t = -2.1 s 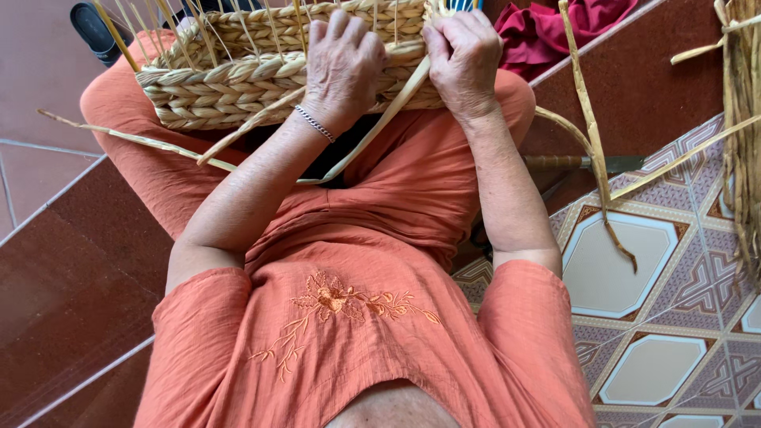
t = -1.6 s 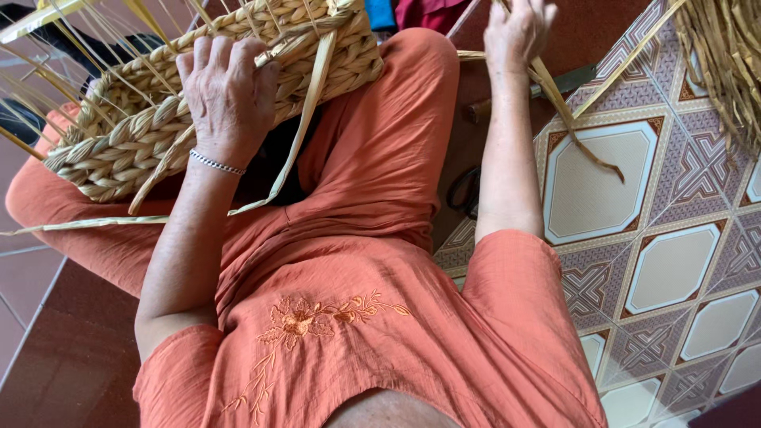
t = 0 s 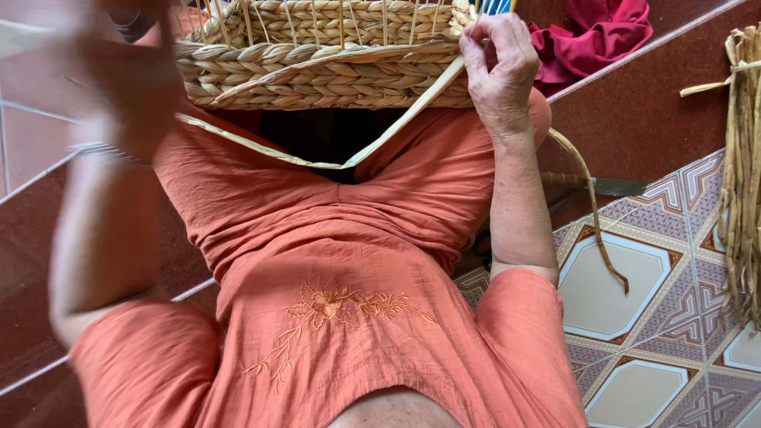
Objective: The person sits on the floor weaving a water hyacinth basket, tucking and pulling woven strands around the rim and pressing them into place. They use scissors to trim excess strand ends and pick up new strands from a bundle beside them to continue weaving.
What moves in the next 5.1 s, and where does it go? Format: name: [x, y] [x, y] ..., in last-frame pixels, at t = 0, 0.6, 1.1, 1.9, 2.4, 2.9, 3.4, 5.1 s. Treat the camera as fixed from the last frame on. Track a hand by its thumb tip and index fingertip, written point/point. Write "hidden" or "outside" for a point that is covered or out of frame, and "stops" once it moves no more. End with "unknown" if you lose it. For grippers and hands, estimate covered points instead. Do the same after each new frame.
woven water hyacinth basket: [327, 59] [320, 64] [318, 60] [317, 56] [327, 58] [340, 64] [336, 68] [347, 65]
long tan hyacinth strand: hidden [267, 42] [257, 46] [234, 47] hidden hidden hidden hidden
long pale hyacinth strand: [339, 165] [343, 173] [280, 163] [426, 9] [327, 28] [236, 36] [324, 59] hidden
left hand: [128, 3]/outside [457, 59]/[444, 47] [387, 139]/[386, 116] [410, 33]/[424, 16] [427, 59]/[435, 55] [342, 43]/[344, 17] [309, 69]/[281, 86] unknown
right hand: [463, 34]/[472, 33] [465, 50]/[476, 51] [466, 27]/[456, 15] [462, 34]/[457, 27] [455, 27]/[450, 18] [445, 37]/[447, 37] [446, 27]/[459, 36] [444, 45]/[444, 36]

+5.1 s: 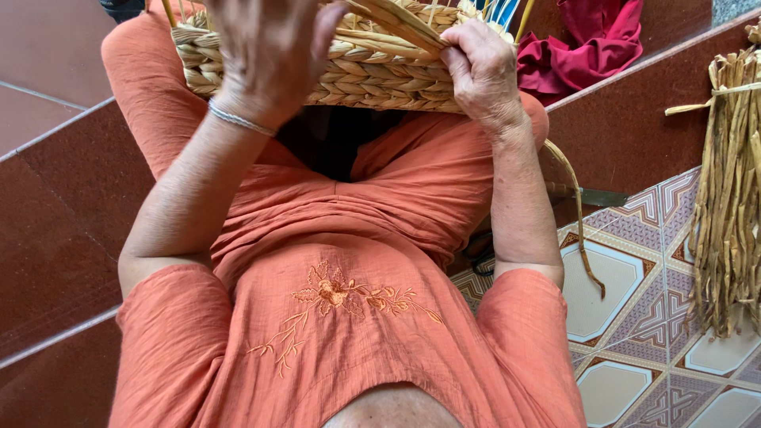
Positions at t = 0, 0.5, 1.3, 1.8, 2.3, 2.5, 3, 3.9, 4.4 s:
woven water hyacinth basket: [345, 59] [331, 52] [341, 52] [340, 52] [346, 56] [345, 52] [350, 47] stops
right hand: [443, 47]/[445, 39] [448, 36]/[444, 32] [425, 43]/[429, 42] [427, 18]/[432, 28] [506, 45]/[524, 35] [498, 40]/[517, 31] [430, 48]/[412, 22] [423, 33]/[417, 20] [413, 36]/[406, 32]

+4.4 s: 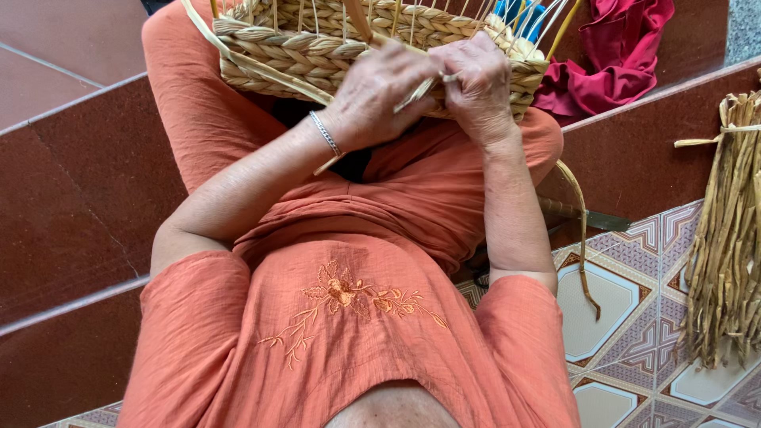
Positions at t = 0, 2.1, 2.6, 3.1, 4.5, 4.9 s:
woven water hyacinth basket: [375, 59] [384, 62] [386, 62] [372, 57] [391, 57] [390, 47]
left hand: [414, 88]/[425, 72] outside unknown
right hand: [440, 57]/[433, 53] outside outside outside outside [421, 36]/[419, 13]

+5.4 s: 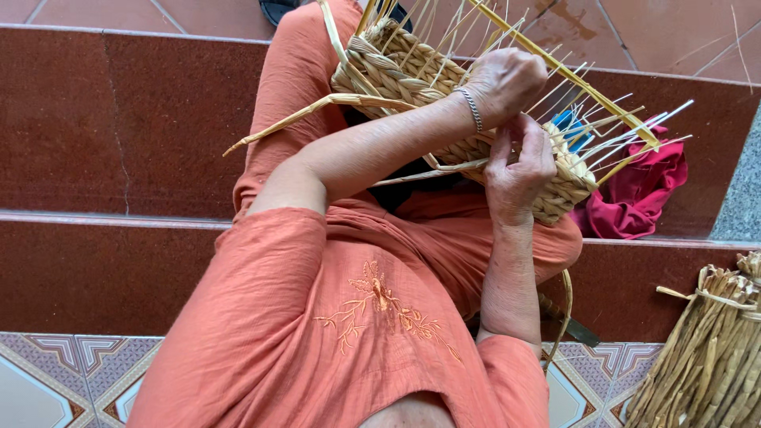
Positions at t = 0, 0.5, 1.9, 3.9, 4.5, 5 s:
woven water hyacinth basket: [458, 119] [451, 121] [436, 133] [440, 133] [441, 133] [455, 115]
left hand: [528, 70]/[522, 74] [419, 149]/[422, 120] [403, 142]/[406, 134] [419, 110]/[443, 81] [361, 88]/[335, 84] [404, 172]/[414, 150]
right hand: [505, 124]/[517, 113] [536, 141]/[542, 139] [489, 151]/[491, 131] [469, 141]/[475, 136] [485, 116]/[488, 123] [486, 109]/[483, 105]

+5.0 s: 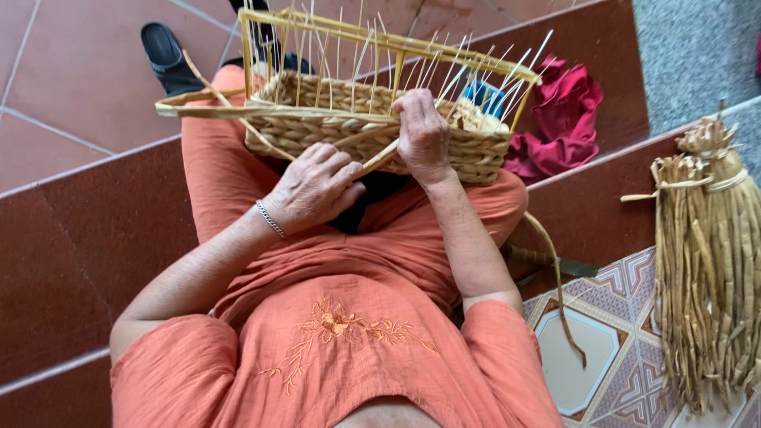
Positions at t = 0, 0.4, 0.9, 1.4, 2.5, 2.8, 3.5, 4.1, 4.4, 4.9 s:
woven water hyacinth basket: [380, 125] [377, 125] [368, 133] [371, 132] [371, 139] [369, 140] [377, 144] [382, 136] stops
left hand: [357, 192]/[357, 170] [291, 183]/[279, 181] [307, 144]/[323, 134] [371, 101]/[390, 77] [322, 105]/[322, 113] [205, 98]/[214, 111] [313, 177]/[294, 164] [355, 116]/[367, 97] [373, 97]/[365, 100] [354, 145]/[364, 121]
right hand: [405, 109]/[399, 107] [392, 114]/[392, 108] [382, 121]/[385, 117] [388, 107]/[397, 92] [376, 112]/[392, 112] [379, 111]/[386, 105] [393, 130]/[376, 112] [387, 120]/[383, 107] [384, 119]/[381, 108] [375, 117]/[373, 116]

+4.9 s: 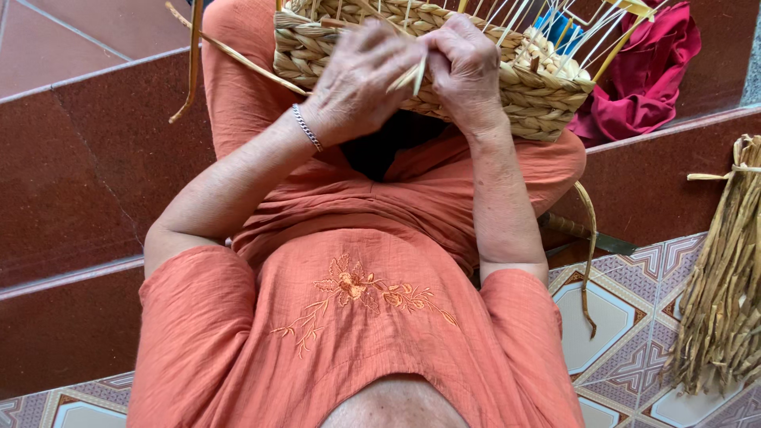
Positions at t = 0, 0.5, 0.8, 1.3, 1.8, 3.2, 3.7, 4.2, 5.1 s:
woven water hyacinth basket: [430, 71] [431, 74] [409, 96] [372, 80] [361, 80] hidden hidden [409, 95] [434, 98]
black-handled scissors: hidden hidden [505, 292] [505, 292] [505, 292] [481, 198] [485, 178] [508, 198] [491, 299]
left hand: [396, 75]/[414, 45] [346, 54]/[345, 45] [287, 61]/[279, 50] [256, 46]/[243, 33] [227, 41]/[213, 36] unknown
right hand: [427, 42]/[425, 40] [430, 29]/[436, 34] [471, 113]/[478, 113] unknown

